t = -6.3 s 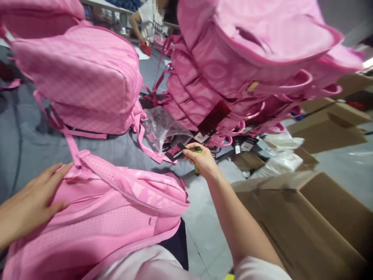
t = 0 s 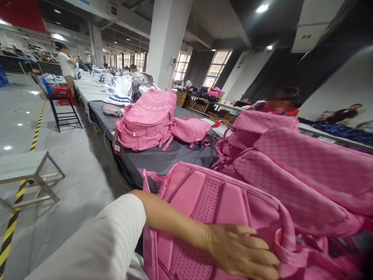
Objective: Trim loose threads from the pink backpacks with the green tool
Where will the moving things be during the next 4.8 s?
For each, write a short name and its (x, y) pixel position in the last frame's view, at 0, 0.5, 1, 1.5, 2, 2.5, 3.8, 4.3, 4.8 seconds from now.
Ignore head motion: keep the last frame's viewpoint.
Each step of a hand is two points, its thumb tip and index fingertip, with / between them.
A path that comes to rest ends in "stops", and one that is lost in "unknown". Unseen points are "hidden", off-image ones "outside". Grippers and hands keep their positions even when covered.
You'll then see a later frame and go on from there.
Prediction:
pink checkered backpack: (219, 226) (213, 232) (210, 251) (209, 235) (212, 229) (214, 220) (216, 222) (214, 228) (250, 263)
left hand: outside (262, 271)/(253, 252) (249, 255)/(256, 245) (246, 268)/(247, 258) (251, 275)/(248, 269) (255, 274)/(246, 270) (256, 275)/(248, 270) (243, 258)/(243, 251) outside/(258, 268)

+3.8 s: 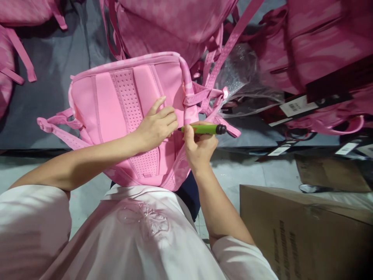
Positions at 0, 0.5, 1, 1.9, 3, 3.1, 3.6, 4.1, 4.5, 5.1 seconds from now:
green thread-trimming tool: (204, 129) (205, 134) (247, 205) (176, 152) (176, 138) (177, 137) (175, 134) (171, 132) stops
pink checkered backpack: (134, 121) (136, 129) (139, 162) (157, 164) (151, 153) (152, 152) (153, 149) (148, 148) stops
left hand: (176, 129)/(172, 129) (165, 126)/(164, 121) (171, 197)/(141, 167) (156, 126)/(174, 84) (155, 109)/(168, 90) (156, 109)/(167, 90) (157, 111)/(166, 91) (156, 107)/(166, 92) stops
right hand: (188, 125)/(188, 130) (188, 131)/(190, 133) (189, 177)/(191, 177) (165, 152)/(164, 149) (169, 137)/(162, 133) (168, 138)/(162, 132) (164, 135)/(157, 129) (162, 133)/(157, 126) stops

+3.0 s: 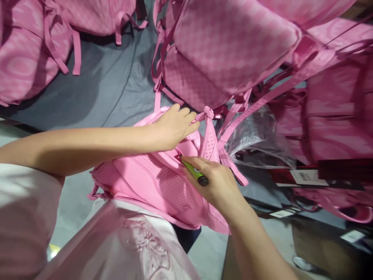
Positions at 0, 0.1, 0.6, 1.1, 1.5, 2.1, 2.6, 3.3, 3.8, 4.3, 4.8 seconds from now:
green thread-trimming tool: (194, 170) (196, 170) (195, 167) (191, 163) (192, 163) (192, 162) (190, 164) (169, 159) (170, 159) (161, 150) (159, 151)
pink checkered backpack: (163, 175) (164, 174) (166, 172) (161, 169) (162, 168) (163, 169) (170, 179) (168, 184) (170, 180) (169, 176) (168, 172)
left hand: (181, 136)/(198, 123) (181, 136)/(197, 123) (181, 137)/(195, 123) (182, 134)/(195, 124) (181, 134)/(196, 125) (183, 134)/(195, 123) (166, 144)/(197, 114) (148, 132)/(177, 113) (137, 133)/(174, 105) (135, 132)/(173, 107) (139, 125)/(171, 109)
right hand: (188, 168)/(181, 161) (187, 168)/(182, 160) (183, 164)/(177, 155) (182, 161)/(178, 152) (183, 160)/(178, 151) (184, 161)/(180, 151) (179, 161)/(175, 150) (161, 157)/(157, 147) (162, 157)/(158, 146) (151, 150)/(148, 138) (148, 150)/(147, 139)

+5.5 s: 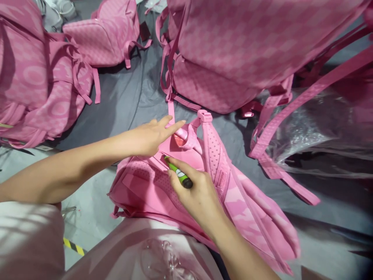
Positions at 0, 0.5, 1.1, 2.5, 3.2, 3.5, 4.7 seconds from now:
green thread-trimming tool: (178, 173) (169, 166) (174, 166) (178, 169) (342, 228) outside outside
pink checkered backpack: (192, 194) (192, 194) (192, 193) (190, 189) (168, 185) (169, 182) (168, 185)
right hand: (171, 170)/(166, 158) (164, 167)/(159, 154) (165, 166)/(158, 154) (169, 168)/(164, 155) unknown

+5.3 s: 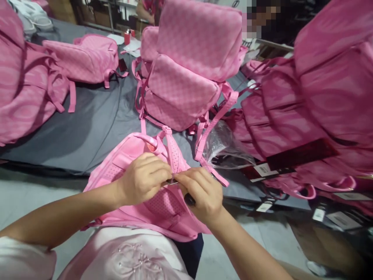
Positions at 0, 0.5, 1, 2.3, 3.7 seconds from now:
green thread-trimming tool: (189, 198) (189, 191) (184, 190) (230, 164) (142, 168)
small black card tag: (171, 181) (162, 177) (172, 171) (176, 168) hidden
left hand: (165, 177)/(172, 180) (167, 186)/(163, 177) (180, 180)/(177, 154) (184, 179)/(183, 159) (127, 170)/(117, 151)
right hand: (183, 181)/(172, 177) (175, 178)/(169, 182) (169, 187)/(177, 197) (216, 158)/(218, 165) (140, 168)/(140, 169)

